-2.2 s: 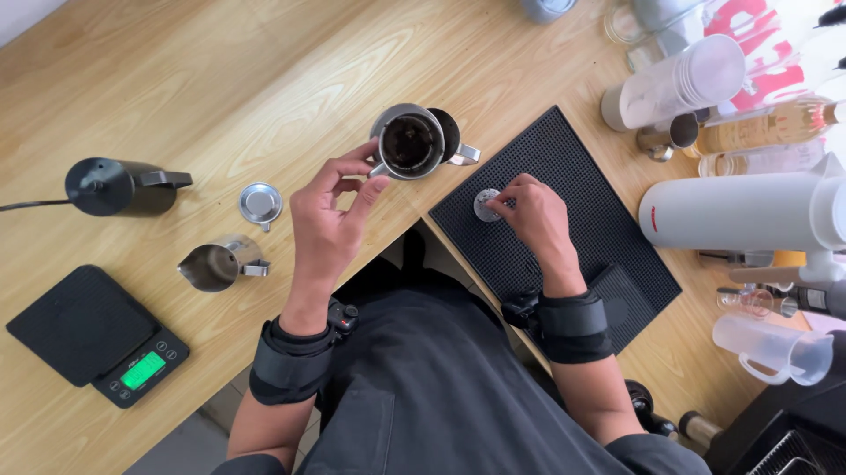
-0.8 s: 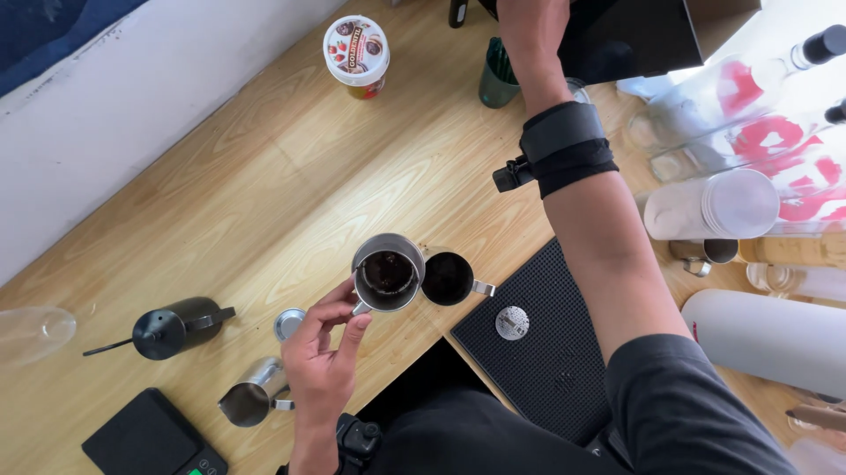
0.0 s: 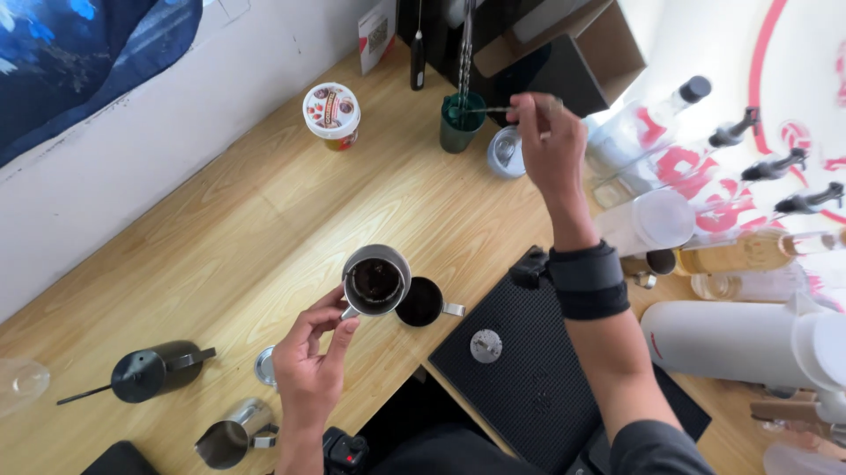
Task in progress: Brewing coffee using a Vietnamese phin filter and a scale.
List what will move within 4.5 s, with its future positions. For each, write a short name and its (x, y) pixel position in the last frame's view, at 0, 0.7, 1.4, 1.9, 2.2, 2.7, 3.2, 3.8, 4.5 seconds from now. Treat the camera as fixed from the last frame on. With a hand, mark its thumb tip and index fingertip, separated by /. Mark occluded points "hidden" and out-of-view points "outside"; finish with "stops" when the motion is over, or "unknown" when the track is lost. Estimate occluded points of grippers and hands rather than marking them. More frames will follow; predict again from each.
steel phin filter chamber: (375, 280) (374, 292) (388, 283) (411, 292) stops
twisted bar spoon with fork end: (509, 108) (539, 183) (570, 185) (592, 295) (521, 350) (503, 358) (497, 361) (502, 365) (489, 370)
left hand: (352, 322)/(344, 314) (348, 331)/(343, 323) (365, 321)/(356, 312) (392, 328)/(377, 318) (399, 332)/(381, 324) stops
right hand: (525, 100)/(517, 99) (540, 184)/(536, 169) (630, 204)/(602, 196) (725, 329)/(670, 312) (590, 408)/(569, 370) (559, 418)/(543, 382) (548, 423)/(530, 386) (552, 422)/(539, 391) (524, 430)/(517, 400)

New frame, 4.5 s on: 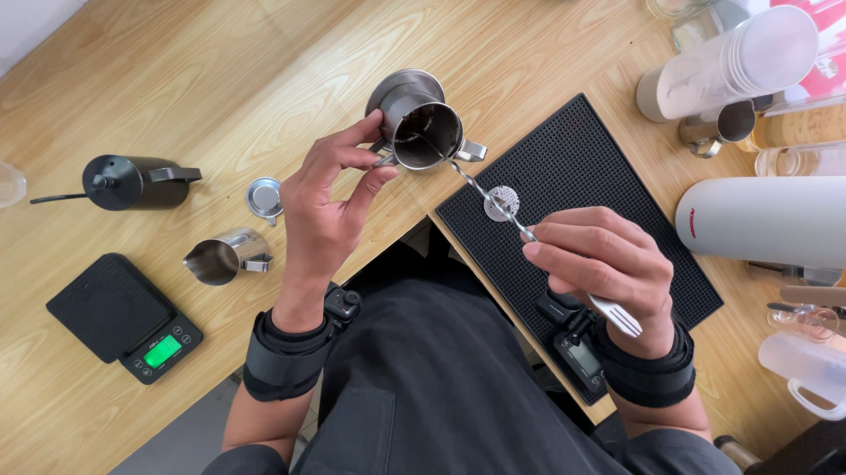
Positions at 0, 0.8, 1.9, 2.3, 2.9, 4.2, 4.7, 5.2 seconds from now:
twisted bar spoon with fork end: (505, 212) (508, 202) (537, 195) (533, 194) (504, 207) (519, 204) (512, 211) (521, 210)
right hand: (535, 281)/(533, 249) (558, 281)/(548, 249) (591, 256)/(579, 212) (568, 247)/(564, 210) (536, 276)/(539, 235) (541, 269)/(544, 226) (534, 282)/(535, 240) (546, 278)/(546, 241)

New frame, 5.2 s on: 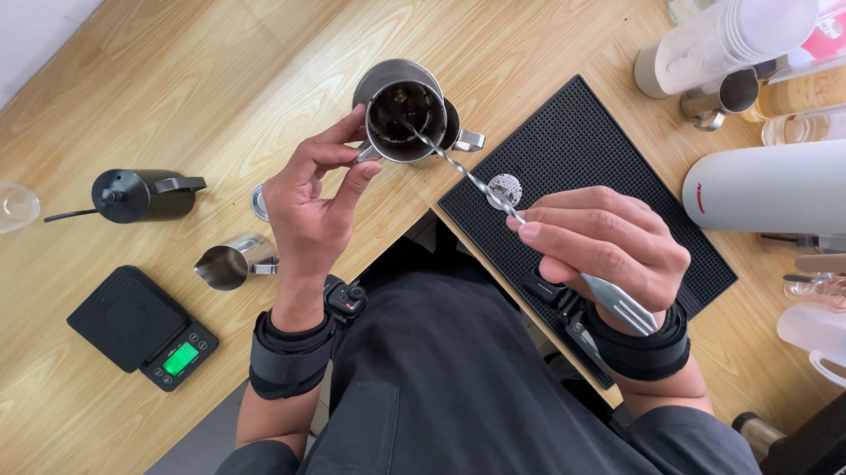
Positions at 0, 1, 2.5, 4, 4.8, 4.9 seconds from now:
twisted bar spoon with fork end: (500, 201) (504, 209) (501, 202) (503, 210) (503, 211) (506, 217)
right hand: (529, 268)/(528, 230) (551, 286)/(542, 240) (521, 263)/(523, 235) (526, 283)/(529, 250) (527, 279)/(528, 245) (528, 281)/(530, 252)

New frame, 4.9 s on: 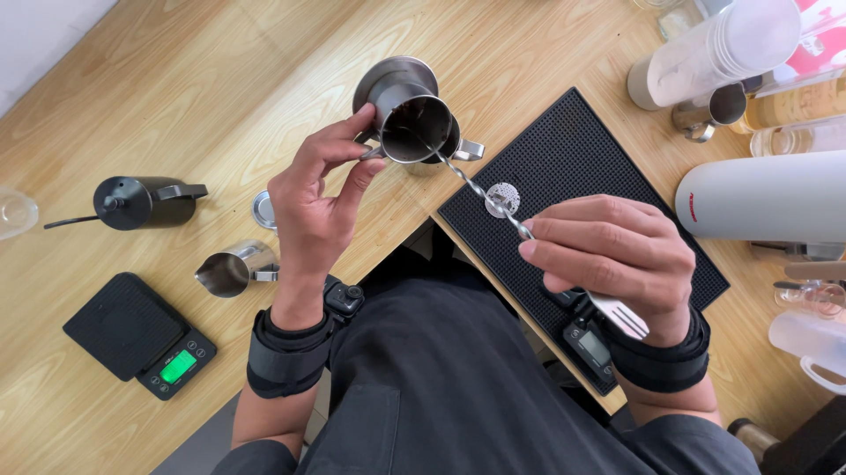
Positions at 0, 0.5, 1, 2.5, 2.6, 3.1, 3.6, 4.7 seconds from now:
twisted bar spoon with fork end: (506, 214) (512, 209) (518, 215) (525, 216) (533, 219) (534, 208) (536, 211) (525, 212)
left hand: (383, 160)/(365, 149) (387, 159)/(370, 149) (392, 160)/(375, 149) (392, 162)/(373, 152) (392, 162)/(375, 151) (394, 155)/(376, 147) (396, 152)/(377, 146) (392, 146)/(373, 143)
right hand: (529, 275)/(530, 247) (530, 271)/(531, 237) (545, 278)/(545, 250) (555, 280)/(556, 250) (567, 281)/(565, 251) (573, 259)/(565, 239) (569, 264)/(566, 241) (557, 267)/(557, 249)

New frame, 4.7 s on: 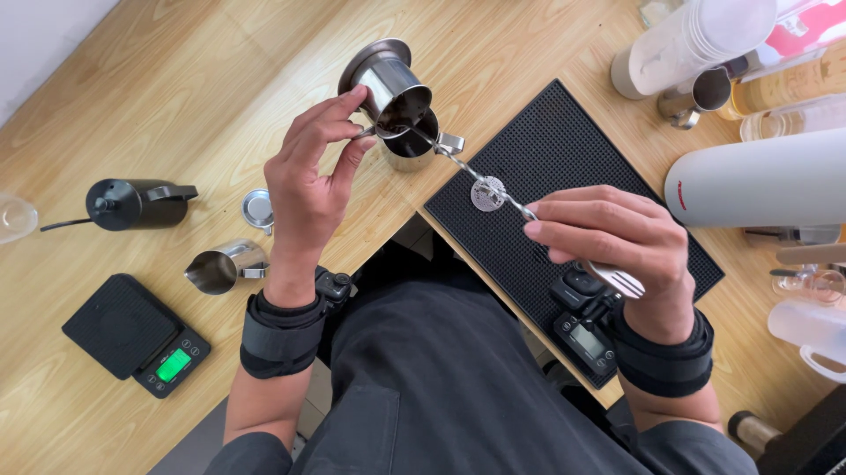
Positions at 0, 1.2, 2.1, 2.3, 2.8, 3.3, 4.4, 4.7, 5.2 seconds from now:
twisted bar spoon with fork end: (502, 194) (510, 187) (515, 194) (510, 182) (522, 195) (517, 188) (519, 195) (515, 195) (510, 175)
right hand: (537, 247)/(536, 229) (549, 230)/(545, 215) (555, 241)/(551, 223) (542, 226)/(538, 210) (561, 239)/(557, 223) (551, 230)/(547, 214) (559, 232)/(555, 220) (553, 241)/(551, 223) (533, 209)/(529, 192)

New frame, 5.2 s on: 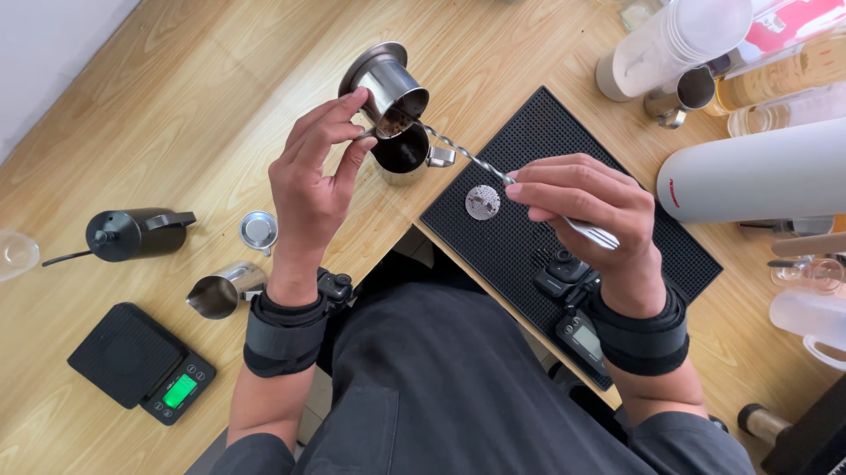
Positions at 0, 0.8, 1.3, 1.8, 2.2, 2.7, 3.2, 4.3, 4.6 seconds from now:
twisted bar spoon with fork end: (497, 173) (500, 177) (500, 183) (506, 193) (498, 189) (498, 178) (507, 184) (487, 176) (496, 169)
right hand: (521, 204)/(515, 188) (528, 211)/(524, 194) (529, 219)/(527, 203) (542, 234)/(539, 221) (530, 228)/(525, 210) (531, 210)/(528, 197) (542, 216)/(540, 204) (511, 201)/(506, 190) (522, 196)/(520, 183)

